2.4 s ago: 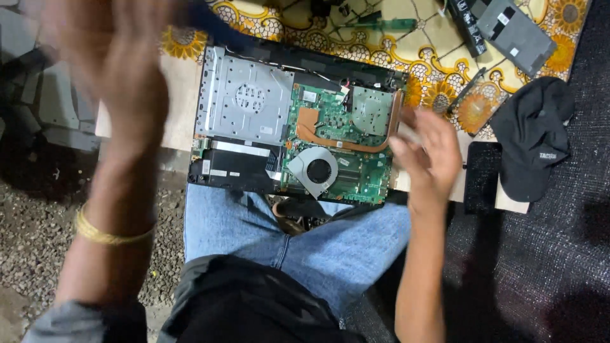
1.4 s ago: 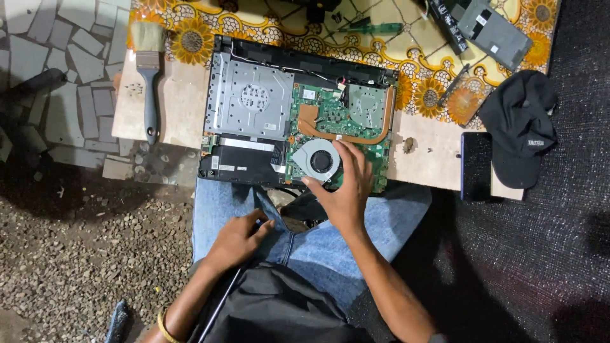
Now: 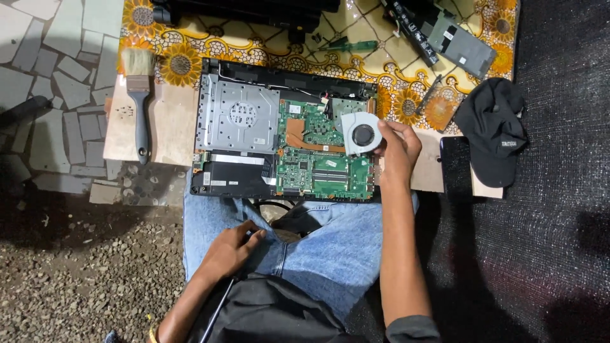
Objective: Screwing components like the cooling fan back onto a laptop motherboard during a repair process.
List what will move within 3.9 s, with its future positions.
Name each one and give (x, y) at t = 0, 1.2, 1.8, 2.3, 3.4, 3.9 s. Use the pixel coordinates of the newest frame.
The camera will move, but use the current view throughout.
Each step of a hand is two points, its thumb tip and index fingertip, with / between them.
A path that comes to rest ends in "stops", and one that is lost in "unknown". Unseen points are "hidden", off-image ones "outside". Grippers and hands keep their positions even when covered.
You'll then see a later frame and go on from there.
silver laptop cooling fan: (361, 133) (374, 107) (358, 119) (356, 119) (360, 118) (358, 114)
blue-handled screwdriver: (228, 289) (230, 287) (230, 288) (230, 288) (230, 286) (261, 270)
left hand: (263, 236)/(261, 242) (270, 237)/(269, 245) (269, 237)/(269, 244) (268, 236)/(268, 243) (270, 236)/(270, 243) (313, 221)/(313, 228)
right hand: (381, 121)/(385, 123) (383, 130)/(381, 116) (369, 127)/(379, 114) (371, 118)/(378, 118) (375, 117)/(380, 117) (373, 112)/(380, 114)

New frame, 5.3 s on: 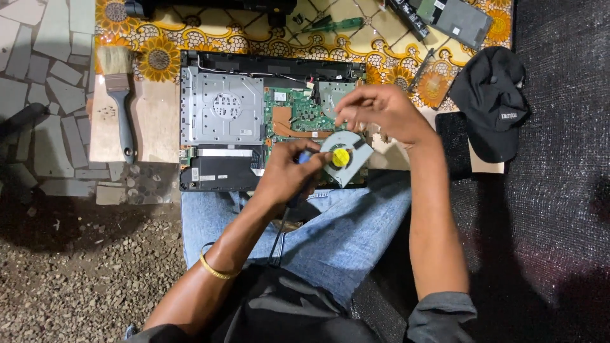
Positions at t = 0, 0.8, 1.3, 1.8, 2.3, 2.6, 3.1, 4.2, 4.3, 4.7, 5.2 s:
silver laptop cooling fan: (344, 157) (348, 108) (347, 99) (344, 96) (344, 98) (345, 98) (343, 99) stops
blue-handled screwdriver: (289, 204) (299, 167) (316, 93) hidden hidden hidden hidden (277, 132) stops
left hand: (326, 158)/(326, 161) (327, 114)/(323, 100) (334, 97)/(330, 88) (334, 90)/(326, 88) (326, 88)/(326, 81) (324, 88)/(327, 90) (331, 88)/(330, 80) (293, 135)/(297, 130) stops
right hand: (342, 117)/(334, 106) (360, 117)/(362, 106) (364, 107)/(368, 91) (356, 107)/(361, 90) (356, 112)/(355, 98) (350, 108)/(357, 94) (348, 93)/(357, 78) (346, 125)/(345, 121) (346, 125)/(344, 120) (349, 126)/(346, 125) (349, 124)/(346, 125)

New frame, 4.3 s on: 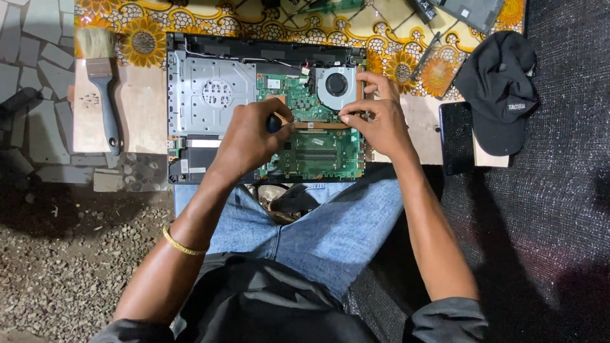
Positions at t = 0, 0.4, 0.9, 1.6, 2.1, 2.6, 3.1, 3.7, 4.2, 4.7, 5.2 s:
blue-handled screwdriver: (273, 125) (272, 126) (268, 128) (305, 140) (297, 174) (296, 186) (297, 184) (271, 168) (234, 177) (267, 102) (289, 60)
red and black cable with white connector: (305, 71) (305, 71) (305, 71) (305, 71) (305, 71) (305, 71) (305, 71) (305, 71) (309, 64) (331, 46) (328, 55)
left hand: (290, 128)/(293, 122) (291, 129)/(294, 122) (287, 131)/(290, 123) (326, 144)/(329, 123) (333, 129)/(335, 116) (330, 141)/(333, 118) (329, 139)/(335, 118) (301, 125)/(308, 112) (271, 128)/(269, 123) (292, 102)/(289, 100) (307, 68)/(306, 68)
right hand: (343, 116)/(342, 111) (346, 117)/(343, 116) (346, 115)/(344, 116) (346, 120)/(340, 119) (349, 123)/(337, 117) (353, 120)/(338, 116) (350, 124)/(335, 117) (359, 97)/(356, 92) (310, 63)/(313, 61) (329, 47)/(334, 48) (327, 55)/(328, 53)

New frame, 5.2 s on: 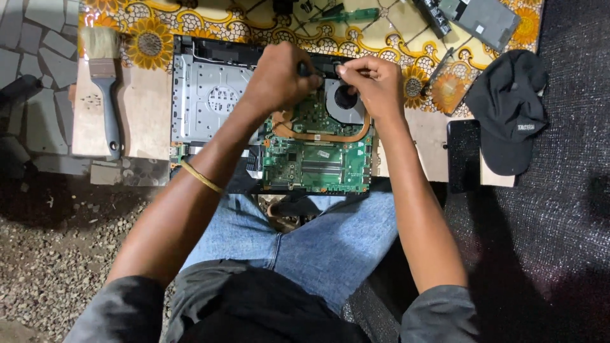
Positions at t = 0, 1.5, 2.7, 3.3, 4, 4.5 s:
blue-handled screwdriver: (300, 71) (253, 62) (208, 98) (211, 103) (259, 101) (267, 97)
red and black cable with white connector: (340, 70) (351, 74) (320, 83) (326, 81) (334, 81) hidden
left hand: (318, 80)/(317, 80) (312, 76)/(307, 80) (277, 94)/(276, 102) (273, 105)/(281, 103) (328, 76)/(332, 78) (343, 85)/(335, 79)
right hand: (339, 69)/(340, 67) (353, 64)/(354, 64) (321, 89)/(322, 79) (325, 87)/(326, 76) (335, 85)/(330, 80) (344, 86)/(339, 75)

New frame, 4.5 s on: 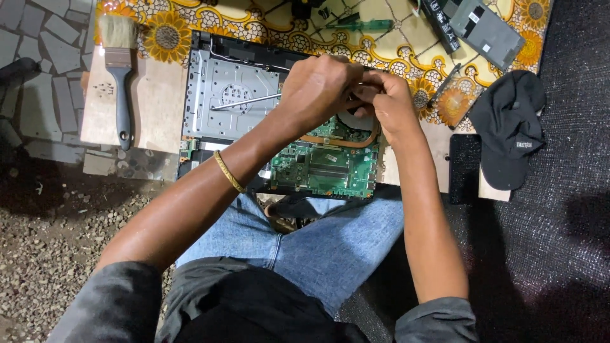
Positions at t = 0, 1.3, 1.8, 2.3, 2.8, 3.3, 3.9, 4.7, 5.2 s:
blue-handled screwdriver: (280, 95) (247, 116) (265, 140) (278, 119) (217, 122) (184, 143) (186, 152) (188, 154) (240, 149)
left hand: (356, 90)/(349, 83) (313, 100)/(327, 91) (322, 128)/(334, 103) (311, 127)/(326, 93) (238, 123)/(257, 95) (210, 141)/(226, 112) (211, 151)/(229, 126) (212, 152)/(229, 128) (260, 154)/(276, 129)
right hand: (356, 90)/(351, 80) (348, 91)/(349, 77) (350, 87)/(348, 77) (343, 94)/(346, 80) (331, 99)/(333, 82) (333, 94)/(332, 82) (332, 94)/(332, 85) (333, 95)/(332, 86) (334, 96)/(334, 90)

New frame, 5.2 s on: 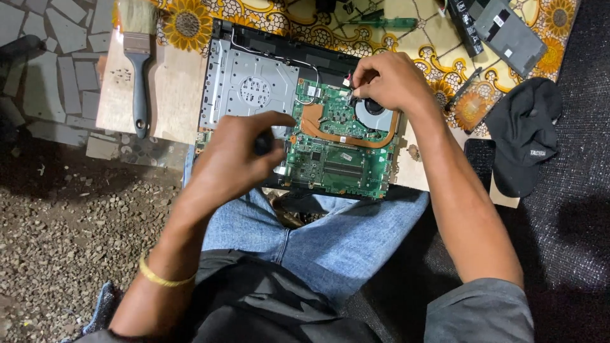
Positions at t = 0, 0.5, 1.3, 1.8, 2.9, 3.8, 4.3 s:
blue-handled screwdriver: (261, 145) (267, 172) (279, 155) (282, 153) (257, 145) (268, 91) (273, 87)
left hand: (280, 151)/(298, 127) (334, 155)/(342, 121) (325, 146)/(349, 99) (341, 146)/(350, 99) (335, 126)/(335, 104) (340, 83)/(344, 76) (337, 80)/(339, 77)
right hand: (353, 94)/(353, 89) (352, 93)/(353, 87) (351, 91)/(350, 86) (357, 87)/(354, 86) (347, 84)/(344, 76) (347, 84)/(351, 79) (349, 86)/(357, 76)

